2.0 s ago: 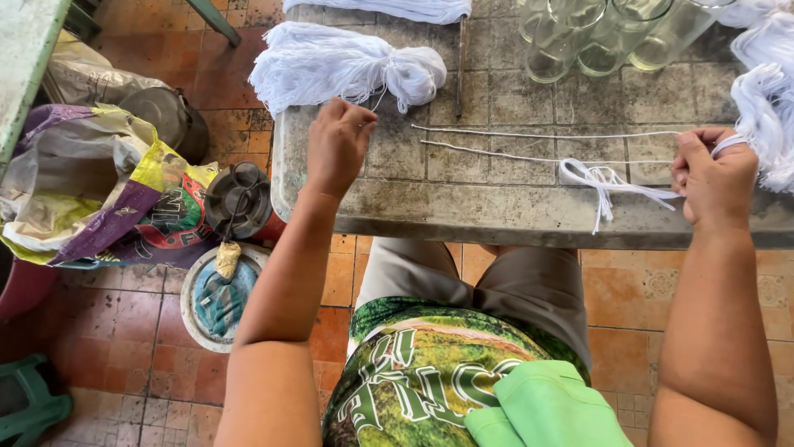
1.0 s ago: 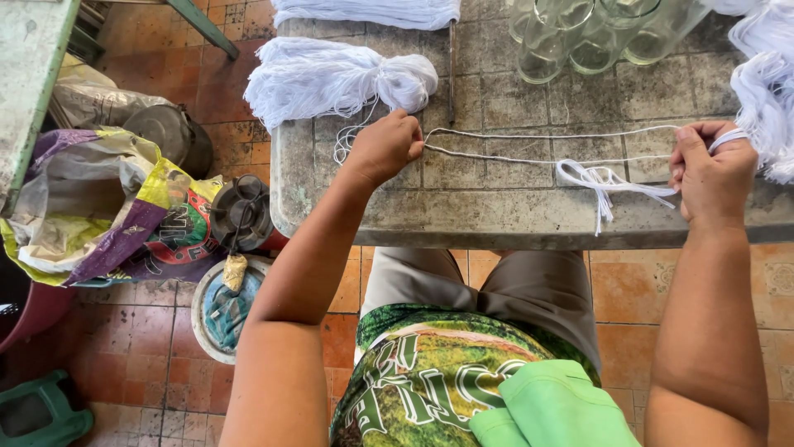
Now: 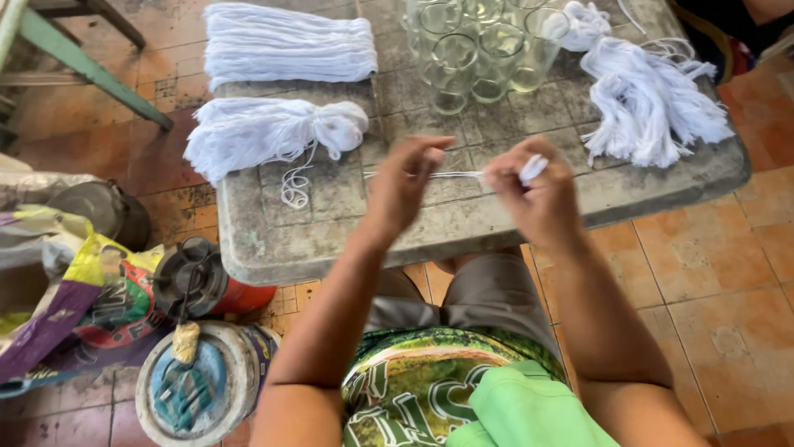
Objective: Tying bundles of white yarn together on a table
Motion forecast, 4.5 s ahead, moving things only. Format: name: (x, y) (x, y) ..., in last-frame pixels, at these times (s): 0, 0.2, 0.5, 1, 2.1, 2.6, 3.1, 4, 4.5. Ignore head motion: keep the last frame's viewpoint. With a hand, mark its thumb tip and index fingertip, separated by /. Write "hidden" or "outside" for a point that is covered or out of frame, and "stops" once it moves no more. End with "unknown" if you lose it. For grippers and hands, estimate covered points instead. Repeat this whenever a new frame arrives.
small bunch of white yarn: (533, 169) (493, 181) (481, 195) (481, 213) (473, 217) (445, 226) (454, 219) (466, 210) (481, 216)
white yarn strand: (447, 175) (435, 186) (429, 201) (433, 223) (431, 202) (412, 208) hidden hidden hidden
white yarn strand: (295, 186) (295, 186) (295, 186) (295, 186) (295, 186) (295, 186) (300, 171) (365, 187) (402, 204)
left hand: (437, 158)/(444, 144) (452, 186)/(457, 166) (434, 204)/(430, 195) (440, 225)/(438, 217) (430, 208)/(428, 203) (427, 206)/(428, 199) (303, 185)/(304, 177) (403, 225)/(402, 222) (349, 209)/(349, 201)
right hand: (493, 169)/(496, 168) (445, 178)/(447, 179) (436, 195)/(438, 193) (439, 213)/(430, 219) (444, 205)/(444, 202) (428, 246)/(443, 251) unknown

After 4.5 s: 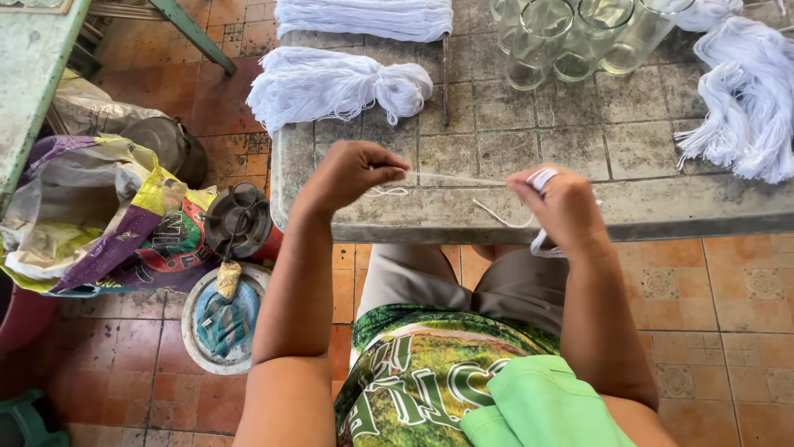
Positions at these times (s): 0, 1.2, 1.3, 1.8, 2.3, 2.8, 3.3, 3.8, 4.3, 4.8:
small bunch of white yarn: (543, 205) (577, 201) (592, 205) (588, 209) (582, 214) (582, 215) (603, 218) (533, 175) (488, 222) (501, 222)
white yarn strand: (457, 179) (507, 148) (497, 147) (482, 165) (461, 163) (451, 163) (472, 161) (404, 169) (390, 173) (380, 201)
left hand: (402, 177)/(404, 168) (438, 147)/(445, 155) (400, 142)/(403, 150) (375, 142)/(374, 137) (350, 139)/(349, 145) (339, 150)/(339, 153) (343, 154)/(336, 132) (484, 164)/(499, 152) (493, 200)/(491, 193) (474, 183)/(476, 176)
right hand: (513, 183)/(515, 179) (573, 133)/(569, 137) (587, 130)/(584, 135) (587, 135)/(588, 143) (568, 145)/(568, 148) (556, 153)/(559, 154) (609, 170)/(612, 172) (486, 165)/(488, 165) (490, 191)/(488, 201) (490, 188)/(493, 187)

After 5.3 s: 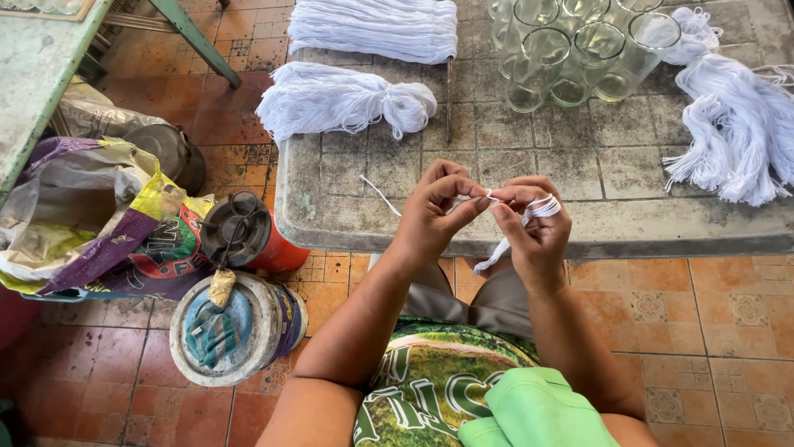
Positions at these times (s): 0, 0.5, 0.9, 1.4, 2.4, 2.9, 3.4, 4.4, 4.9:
small bunch of white yarn: (519, 223) (507, 232) (555, 226) (570, 200) (543, 206) (555, 200) (549, 201) stops
white yarn strand: (395, 207) (394, 205) (534, 201) hidden hidden hidden hidden hidden hidden
white yarn strand: hidden hidden hidden (389, 131) (430, 162) (469, 159) (460, 175) (467, 171) (468, 170)
left hand: (486, 201)/(483, 195) (489, 201)/(488, 193) (466, 209)/(466, 203) (394, 126)/(386, 130) (473, 203)/(467, 174) (371, 154)/(372, 172) (344, 174)/(345, 170) (363, 186)/(359, 186) (359, 180)/(349, 188)
right hand: (498, 199)/(497, 198) (526, 219)/(525, 226) (676, 164)/(681, 149) (519, 159)/(551, 129) (469, 216)/(471, 210) (570, 150)/(570, 157) stops

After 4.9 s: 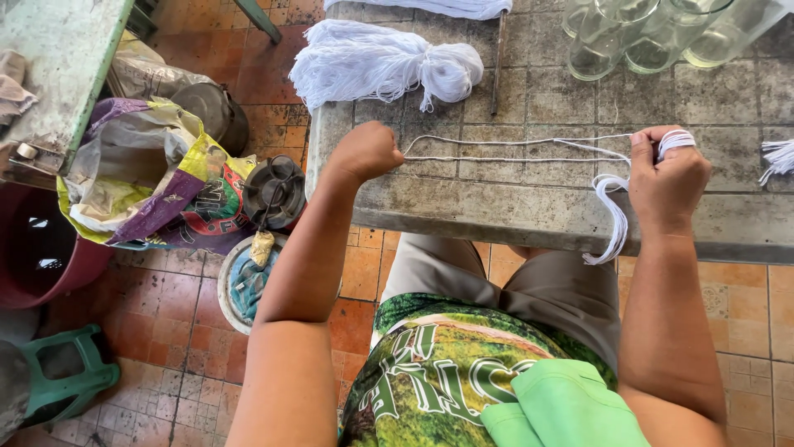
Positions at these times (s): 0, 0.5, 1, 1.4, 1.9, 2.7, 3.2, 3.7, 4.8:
small bunch of white yarn: (608, 187) (653, 207) (601, 193) (559, 232) (511, 236) (553, 213) (530, 187) (517, 150) (513, 146)
white yarn strand: (515, 150) (554, 154) (444, 177) (429, 178) (418, 175) (417, 182) (494, 160) hidden hidden
left hand: (393, 156)/(381, 165) (393, 158)/(376, 160) (547, 174)/(560, 146) (524, 192)/(519, 184) (509, 211)/(511, 206) (506, 181)/(506, 177) (494, 158)/(497, 152) (504, 163)/(520, 158) (453, 160)/(446, 162)
right hand: (641, 134)/(643, 142) (733, 156)/(728, 155) (540, 177)/(545, 175) (537, 188)/(538, 184) (518, 205)/(512, 208) (526, 182)/(533, 180) (558, 143)/(546, 166) (492, 133)/(528, 22) (512, 117)/(518, 91)

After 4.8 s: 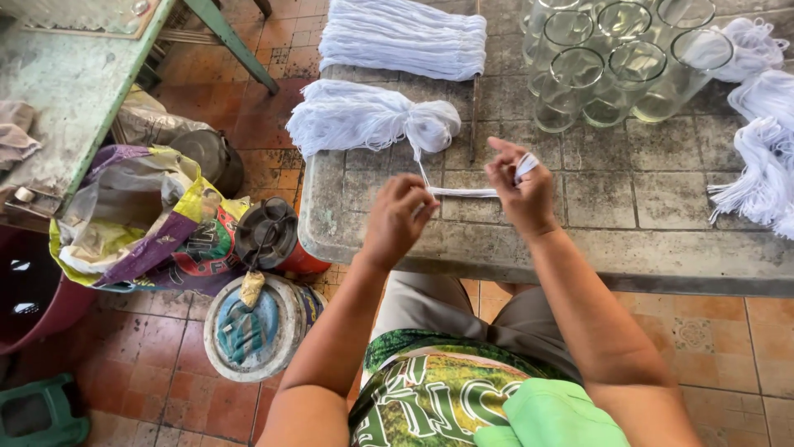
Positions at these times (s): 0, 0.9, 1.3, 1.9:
small bunch of white yarn: (490, 190) (536, 208) (544, 208) (546, 210)
white yarn strand: (423, 174) (496, 172) (480, 180) (489, 182)
left hand: (437, 203)/(430, 205) (425, 175)/(431, 184) (371, 176)/(365, 194) (371, 171)/(371, 165)
right hand: (488, 165)/(492, 143) (568, 161)/(569, 165) (592, 168)/(591, 175) (606, 159)/(607, 167)

